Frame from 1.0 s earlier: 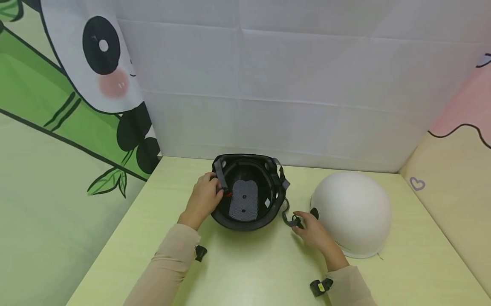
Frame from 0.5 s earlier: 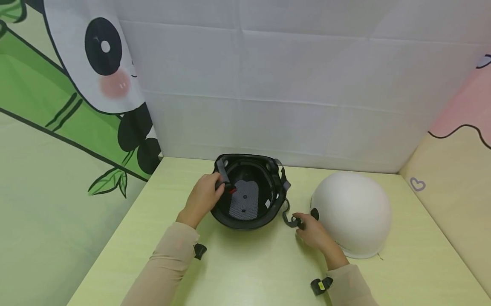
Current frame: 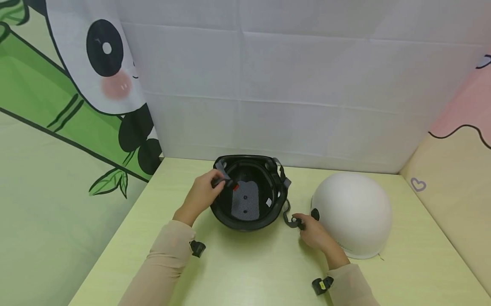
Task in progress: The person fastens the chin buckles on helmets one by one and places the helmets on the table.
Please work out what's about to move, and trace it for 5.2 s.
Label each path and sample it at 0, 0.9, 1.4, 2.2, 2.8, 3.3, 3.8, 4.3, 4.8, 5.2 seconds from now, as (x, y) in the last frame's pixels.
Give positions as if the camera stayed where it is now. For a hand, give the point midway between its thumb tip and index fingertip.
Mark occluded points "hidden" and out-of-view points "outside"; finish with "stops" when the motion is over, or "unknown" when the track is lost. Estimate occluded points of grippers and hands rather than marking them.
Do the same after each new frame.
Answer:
left hand: (218, 181) (222, 178) (219, 180) (222, 175) (223, 172) (226, 173) (229, 176) (231, 179) (232, 181) (234, 185)
right hand: (291, 223) (286, 231) (287, 231) (289, 226) (294, 216) (296, 203) (284, 191) (262, 183) (252, 184) (247, 185)

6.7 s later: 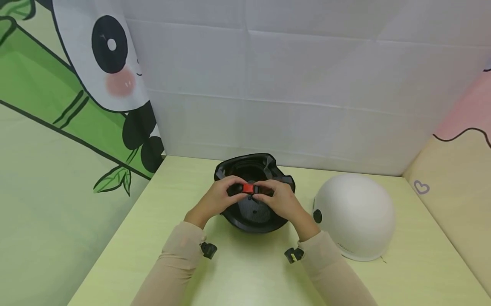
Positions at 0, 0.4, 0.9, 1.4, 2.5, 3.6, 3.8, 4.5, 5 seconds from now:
black helmet: (254, 193) (254, 192) (255, 191) (255, 190) (255, 194) (239, 200) stops
left hand: (240, 191) (234, 188) (215, 178) (207, 184) (213, 182) (229, 169) (233, 168) (224, 173) (214, 185)
right hand: (247, 191) (247, 193) (238, 203) (228, 213) (226, 211) (238, 202) (240, 201) (244, 201) (246, 202)

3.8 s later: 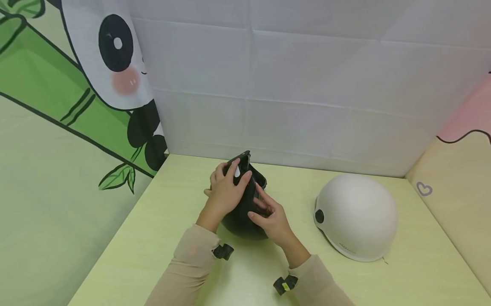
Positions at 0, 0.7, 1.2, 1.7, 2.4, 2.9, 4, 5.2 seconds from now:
black helmet: (244, 197) (244, 197) (244, 196) (243, 196) (245, 196) (251, 198) (259, 200) (267, 200)
left hand: (238, 165) (228, 171) (219, 182) (213, 191) (218, 182) (228, 175) (243, 172) (237, 184)
right hand: (245, 198) (249, 198) (250, 198) (250, 198) (259, 194) (268, 192) (274, 186) (275, 185)

